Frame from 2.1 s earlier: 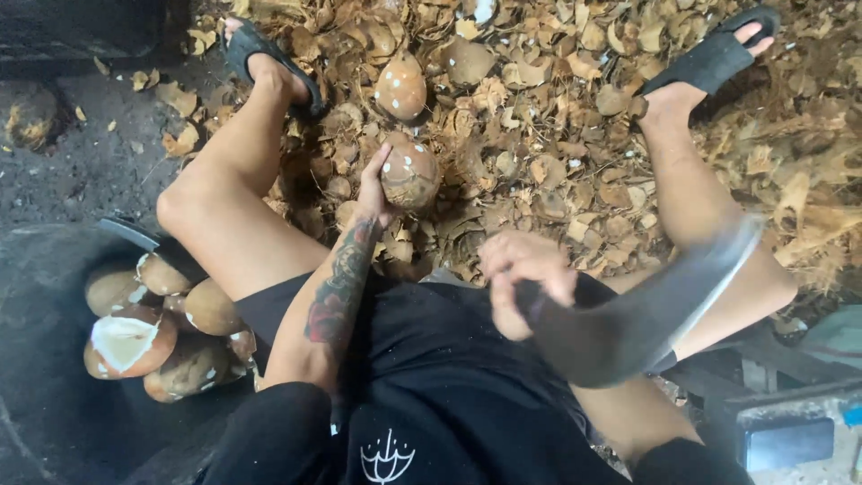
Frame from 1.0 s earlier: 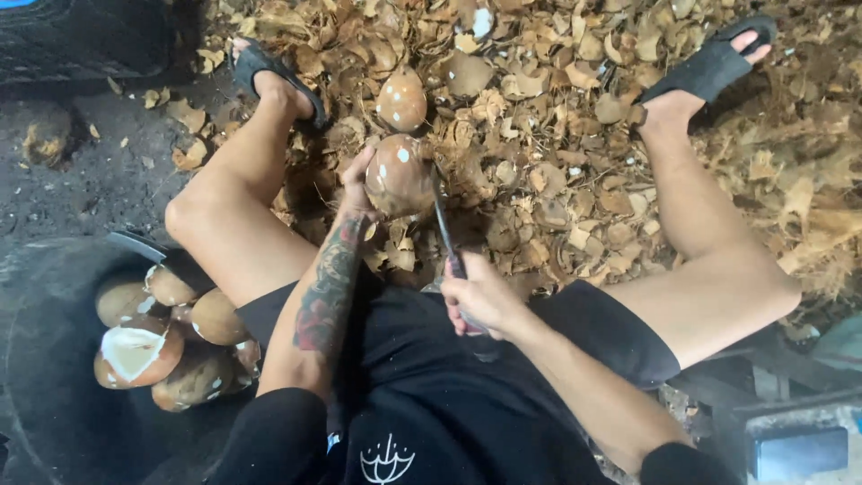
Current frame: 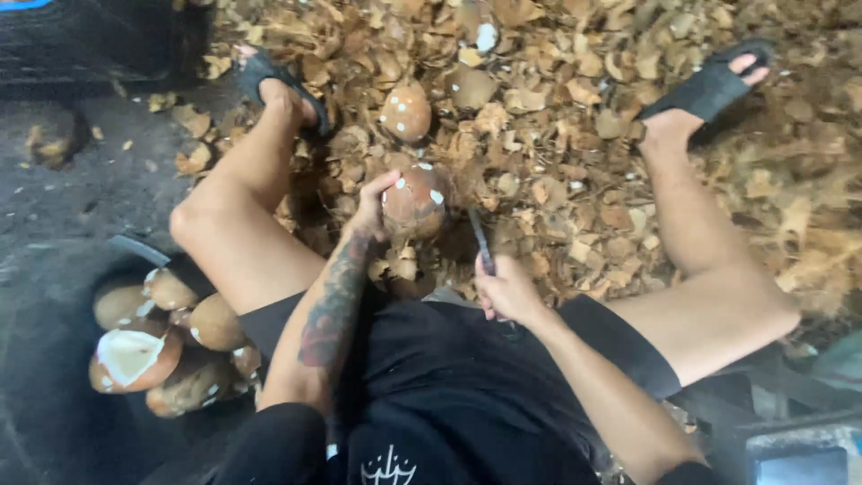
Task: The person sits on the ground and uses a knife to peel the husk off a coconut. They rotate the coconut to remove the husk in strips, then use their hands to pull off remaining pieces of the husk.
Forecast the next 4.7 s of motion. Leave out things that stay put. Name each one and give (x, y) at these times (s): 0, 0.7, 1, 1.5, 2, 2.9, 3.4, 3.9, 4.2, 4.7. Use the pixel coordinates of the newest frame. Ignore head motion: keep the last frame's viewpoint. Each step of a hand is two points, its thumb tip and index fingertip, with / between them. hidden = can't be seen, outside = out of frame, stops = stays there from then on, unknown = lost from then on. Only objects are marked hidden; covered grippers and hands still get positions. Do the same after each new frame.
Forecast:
brown coconut with white patches: (415, 201) (410, 183) (422, 190) (401, 163) (412, 171) (424, 184) (417, 181) (409, 178) (415, 185) (406, 175)
large curved machete: (481, 242) (519, 200) (474, 222) (597, 169) (489, 208) (465, 228) (463, 218) (444, 205) (545, 179) (516, 192)
left hand: (400, 159)/(416, 166) (379, 141)/(395, 144) (396, 151)/(412, 155) (344, 136)/(404, 127) (388, 137)/(410, 144) (409, 155)/(416, 151) (394, 149)/(406, 147) (397, 149)/(415, 158) (397, 148)/(417, 156) (380, 142)/(405, 143)
right hand: (474, 272)/(478, 289) (483, 260)/(485, 270) (473, 263)/(479, 292) (493, 288)/(505, 280) (477, 262)/(480, 270) (462, 269)/(469, 291) (472, 271)/(474, 278) (470, 266)/(477, 263) (498, 243)/(495, 255) (484, 254)/(489, 273)

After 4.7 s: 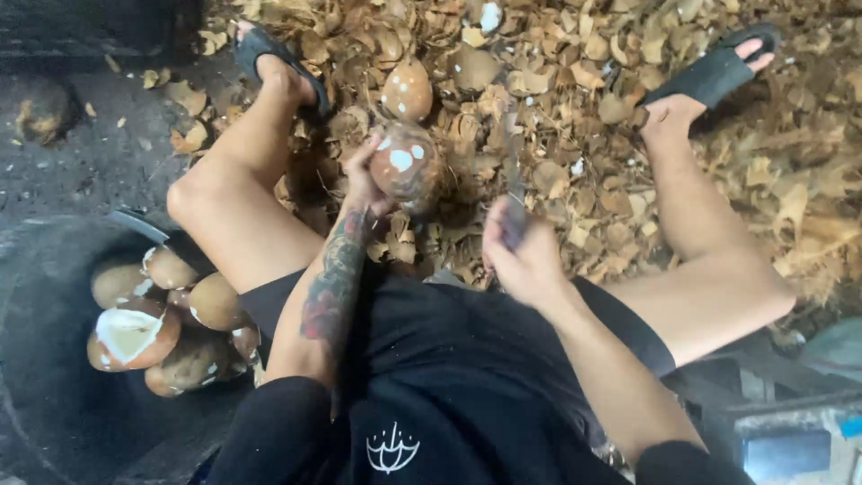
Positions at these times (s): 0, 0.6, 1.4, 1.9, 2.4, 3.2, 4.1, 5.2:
brown coconut with white patches: (404, 166) (416, 181) (413, 178) (421, 175) (411, 173) (411, 168) (412, 175) (423, 160)
large curved machete: (515, 182) (602, 173) (480, 230) (469, 232) (453, 212) (463, 214) (620, 218) (460, 204)
left hand: (379, 132)/(403, 134) (399, 142)/(418, 153) (393, 144)/(416, 150) (398, 151)/(409, 138) (392, 143)/(413, 147) (383, 137)/(416, 134) (385, 147)/(411, 149) (425, 163)/(422, 125)
right hand: (483, 245)/(488, 262) (472, 230)/(480, 255) (475, 255)/(476, 269) (466, 267)/(470, 288) (463, 259)/(468, 247) (465, 272)/(469, 271) (491, 248)/(494, 270) (456, 267)/(458, 274)

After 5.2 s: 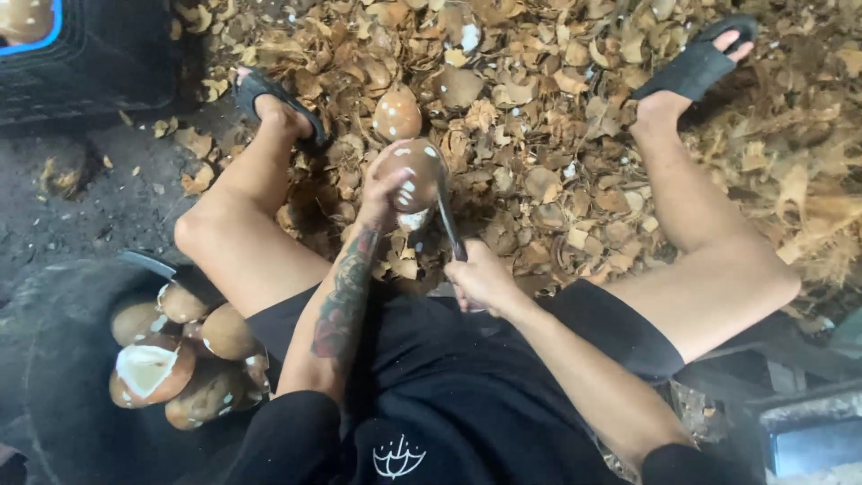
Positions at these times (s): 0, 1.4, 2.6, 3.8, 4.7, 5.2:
brown coconut with white patches: (411, 176) (406, 193) (404, 191) (417, 195) (428, 197) (430, 201)
large curved machete: (447, 216) (468, 227) (464, 229) (477, 188) hidden hidden
left hand: (412, 180)/(407, 143) (383, 160)/(403, 152) (369, 168)/(397, 164) (408, 180)/(415, 164) (441, 216)/(431, 163) (445, 217)/(431, 168)
right hand: (450, 277)/(452, 283) (468, 265)/(466, 262) (462, 264)/(463, 238) (476, 217)/(472, 219) (465, 219)/(449, 169) (455, 203)/(448, 169)

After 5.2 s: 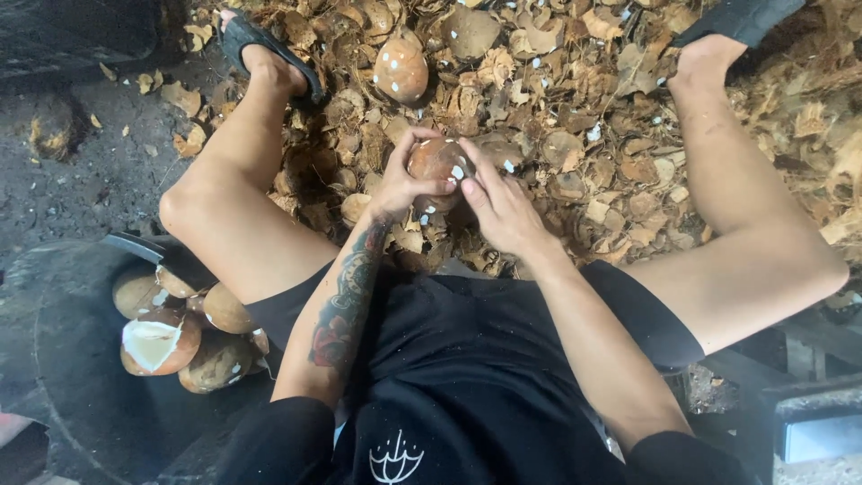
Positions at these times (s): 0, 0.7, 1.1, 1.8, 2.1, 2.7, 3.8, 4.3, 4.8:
brown coconut with white patches: (439, 171) (439, 182) (426, 188) (433, 169) (421, 154) (421, 157) (438, 160) (440, 157) (430, 148)
small peeling knife: (467, 164) (460, 130) (442, 190) (470, 102) (466, 104) (458, 109) hidden (474, 121) (457, 131)
left hand: (455, 190)/(441, 133) (451, 222)/(442, 145) (439, 190)/(434, 147) (449, 189)/(434, 125) (413, 142)/(411, 113) (432, 145)/(422, 108) (436, 133)/(419, 114) (439, 132)/(427, 109) (437, 131)/(416, 110)
right hand: (467, 181)/(459, 139) (465, 145)/(461, 114) (445, 195)/(446, 152) (472, 107)/(466, 94) (463, 155)/(470, 116) (453, 124)/(454, 111) (470, 123)/(479, 109) (473, 130)/(476, 111) (463, 140)/(463, 122)

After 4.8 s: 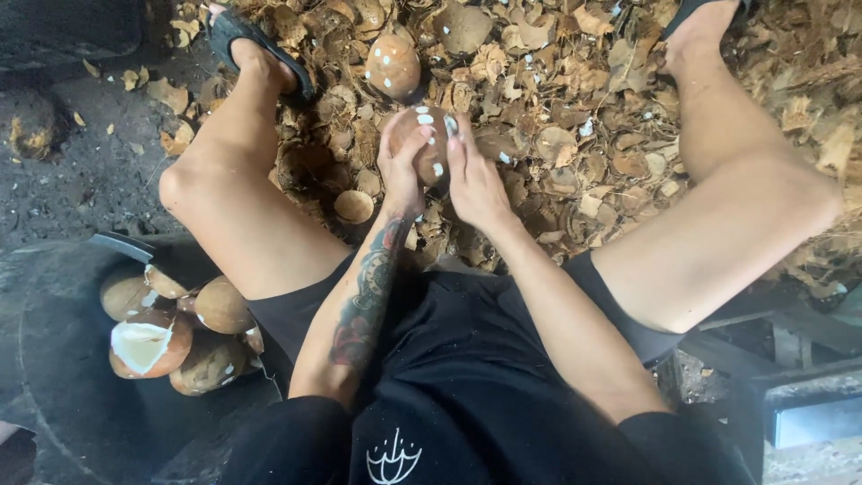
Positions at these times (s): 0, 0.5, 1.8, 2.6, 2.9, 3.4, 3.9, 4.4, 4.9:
brown coconut with white patches: (424, 145) (418, 143) (417, 143) (424, 144) (446, 162) (434, 161) (437, 175) (434, 159) (437, 148)
small peeling knife: (451, 128) (428, 160) (436, 151) (442, 142) (509, 90) (462, 129) (470, 140) (451, 141) (463, 126)
left hand: (431, 128)/(409, 107) (417, 113)/(399, 110) (420, 116)/(397, 114) (428, 117)/(405, 104) (448, 145)/(436, 107) (450, 168)/(441, 114) (417, 145)/(441, 135) (427, 139)/(423, 122) (435, 144)/(427, 109)
right hand: (458, 136)/(457, 119) (430, 175)/(448, 132) (430, 163)/(447, 129) (446, 156)/(459, 130) (496, 102)/(493, 127) (465, 148)/(462, 130) (466, 150)/(474, 126) (453, 155)/(457, 128) (464, 132)/(463, 118)

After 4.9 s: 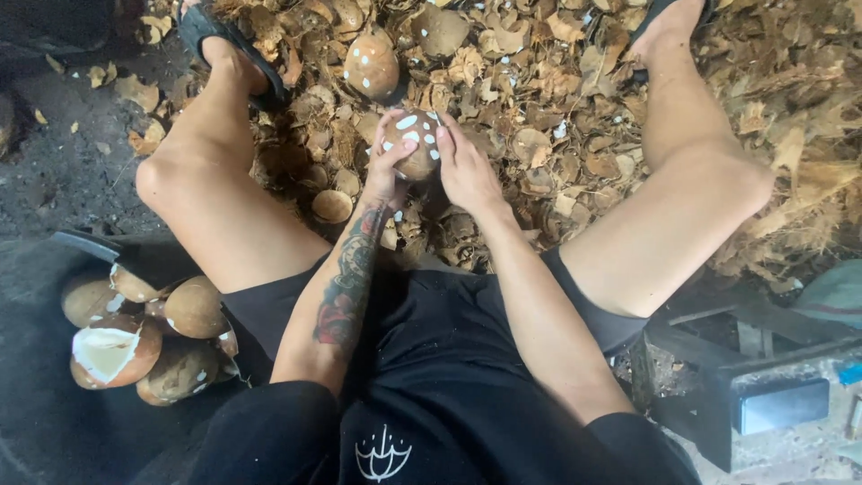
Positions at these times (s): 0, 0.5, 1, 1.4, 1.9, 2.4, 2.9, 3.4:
brown coconut with white patches: (414, 145) (393, 157) (398, 147) (406, 152) (398, 141) (394, 140) (415, 149) (399, 135)
small peeling knife: (439, 123) (410, 146) (419, 131) (423, 138) (428, 146) (452, 115) (477, 83) (423, 124)
left hand: (411, 141)/(403, 107) (393, 143)/(397, 113) (393, 143)/(395, 106) (391, 170)/(410, 116) (409, 138)/(380, 102) (382, 135)/(380, 101) (398, 157)/(406, 100) (400, 128)/(383, 104)
right hand: (440, 128)/(439, 116) (414, 161)/(420, 115) (419, 142)/(417, 107) (495, 65)/(491, 65) (420, 149)/(427, 110) (458, 116)/(450, 101) (475, 93)/(470, 74) (423, 137)/(425, 105)

